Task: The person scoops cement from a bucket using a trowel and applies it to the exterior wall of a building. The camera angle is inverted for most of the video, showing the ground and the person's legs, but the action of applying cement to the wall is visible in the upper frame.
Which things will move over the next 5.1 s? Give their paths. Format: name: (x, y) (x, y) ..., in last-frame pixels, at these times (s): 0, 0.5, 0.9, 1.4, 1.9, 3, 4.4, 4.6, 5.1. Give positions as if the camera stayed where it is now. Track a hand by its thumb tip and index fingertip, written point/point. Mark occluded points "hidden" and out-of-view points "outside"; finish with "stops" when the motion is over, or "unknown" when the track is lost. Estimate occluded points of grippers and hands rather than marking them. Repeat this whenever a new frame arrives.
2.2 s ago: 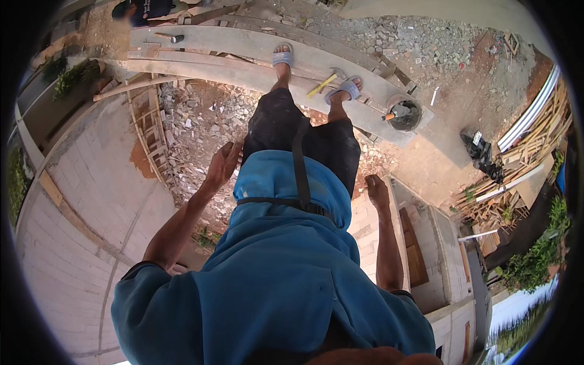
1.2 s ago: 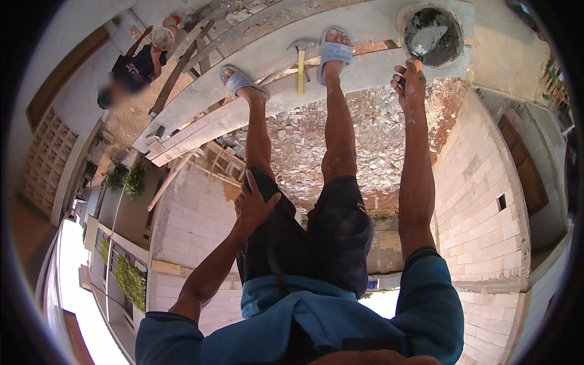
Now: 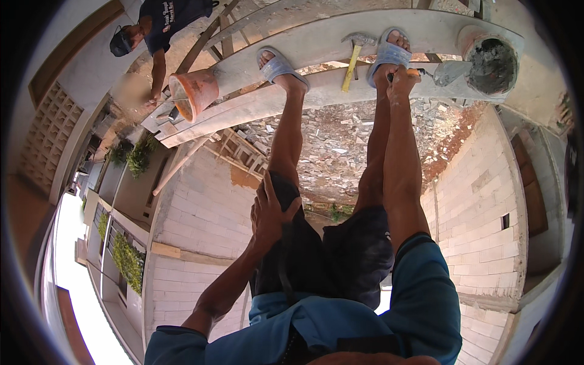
orange-handled trowel: (442, 74) (473, 69) (392, 81) (269, 88) (217, 75) (207, 108) (211, 100) (218, 79) (209, 83)
orange bucket of cement: (193, 94) (193, 94) (193, 94) (214, 92) (210, 94) stops
left hand: (301, 201)/(264, 173) (281, 180)/(256, 163) (223, 131)/(226, 134) (193, 91)/(188, 91) (199, 99)/(204, 93) (202, 103)/(209, 97) (202, 99)/(207, 92) stops
right hand: (398, 62)/(401, 66) (479, 76)/(459, 74) (416, 91)/(394, 99) (314, 109)/(320, 101) (230, 88)/(239, 80) (214, 101)/(219, 105) (222, 97)/(228, 101) (232, 87)/(239, 80) (222, 92)/(233, 87)

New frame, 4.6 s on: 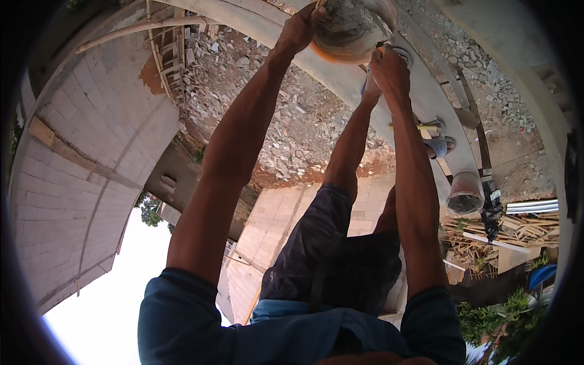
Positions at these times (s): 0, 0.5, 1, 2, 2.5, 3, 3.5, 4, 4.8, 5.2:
orange-handled trowel: (381, 32) (378, 27) (360, 21) (374, 23) (373, 17) (387, 7) (346, 39) (352, 36) (351, 39) (359, 29)
left hand: (327, 10)/(322, 8) (329, 8)/(322, 3) (325, 7)/(322, 3) (326, 9)/(322, 2) (338, 4)/outside (338, 4)/outside (333, 5)/outside outside (346, 2)/outside outside
right hand: (376, 53)/(381, 55) (373, 48)/(379, 55) (368, 50)/(376, 40) (367, 47)/(371, 54) (363, 43)/(371, 44) (391, 32)/(399, 32) (360, 41)/(342, 48) (348, 60)/(356, 57) (364, 38)/(342, 46) (357, 41)/(359, 54)

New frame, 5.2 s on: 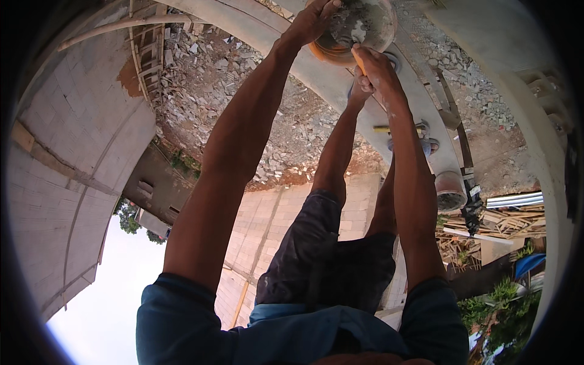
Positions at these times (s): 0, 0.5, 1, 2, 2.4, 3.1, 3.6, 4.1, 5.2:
orange-handled trowel: (358, 35) (382, 30) (364, 34) (345, 44) (352, 45) (370, 48) (365, 52) (361, 54) (376, 72)
orange bucket of cement: (351, 27) (343, 27) (356, 32) (348, 30) (352, 27) (358, 31) (356, 34) (363, 32) (369, 29)
left hand: (334, 3)/outside outside (354, 4)/outside (325, 3)/outside (330, 8)/(333, 5) (344, 0)/outside (338, 1)/outside (359, 4)/outside outside
right hand: (355, 47)/(355, 60) (370, 52)/(379, 55) (375, 63)/(382, 51) (347, 65)/(356, 62) (344, 66)/(354, 63) (368, 71)/(374, 70) (370, 83)/(376, 66) (359, 86)/(371, 74) (394, 95)/(371, 106)

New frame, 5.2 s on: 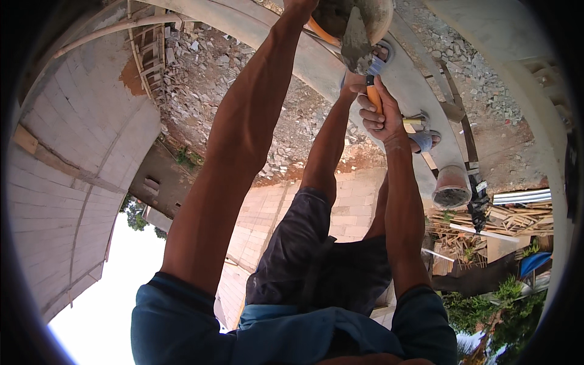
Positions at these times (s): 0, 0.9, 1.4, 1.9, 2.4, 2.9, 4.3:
orange-handled trowel: (360, 57) (471, 251) hidden hidden hidden hidden hidden
orange bucket of cement: (351, 13) (372, 110) outside hidden hidden (478, 363) (481, 362)
left hand: outside (335, 149)/(297, 94) outside outside outside outside/(449, 354) outside/(447, 351)
right hand: (381, 81)/(356, 93) (460, 266)/(469, 250) outside outside outside unknown

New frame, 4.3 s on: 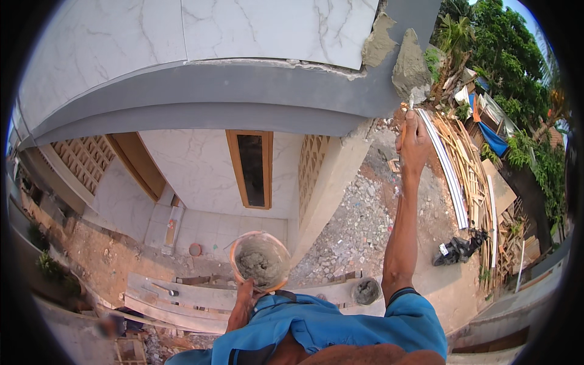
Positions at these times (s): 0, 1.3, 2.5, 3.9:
orange-handled trowel: (412, 84) (400, 94) (326, 213) (292, 224)
orange bucket of cement: (260, 261) (247, 267) (242, 258) (240, 245)
left hand: (254, 281)/(249, 274) (242, 285)/(240, 279) (230, 279)/(229, 273) (228, 270)/(226, 263)
right hand: (409, 110)/(401, 114) (398, 122)/(389, 125) (332, 246)/(337, 242) (313, 234)/(300, 243)

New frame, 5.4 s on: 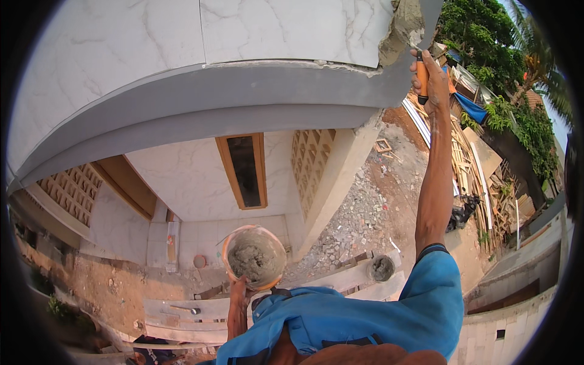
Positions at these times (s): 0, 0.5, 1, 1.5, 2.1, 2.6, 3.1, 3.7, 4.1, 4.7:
orange-handled trowel: (412, 29) (432, 43) (424, 27) (417, 22) (452, 77) (273, 235) (268, 249) (270, 252) (343, 118) (424, 8)
orange bucket of cement: (254, 257) (255, 257) (251, 258) (256, 258) (264, 256) (240, 258) (231, 257) (248, 254) (257, 248) (260, 251)
left hand: (246, 277)/(241, 271) (246, 278)/(245, 274) (244, 282)/(239, 273) (247, 277)/(245, 273) (258, 275)/(241, 269) (241, 279)/(216, 273) (233, 284)/(207, 273) (248, 280)/(231, 269) (247, 272)/(244, 264) (254, 273)/(245, 264)
right hand: (428, 53)/(414, 53) (432, 61)/(426, 64) (435, 50)/(424, 53) (432, 41)/(421, 45) (438, 86)/(430, 92) (296, 242)/(293, 232) (285, 226)/(274, 226) (290, 262)/(291, 257) (344, 170)/(347, 157) (437, 26)/(434, 38)

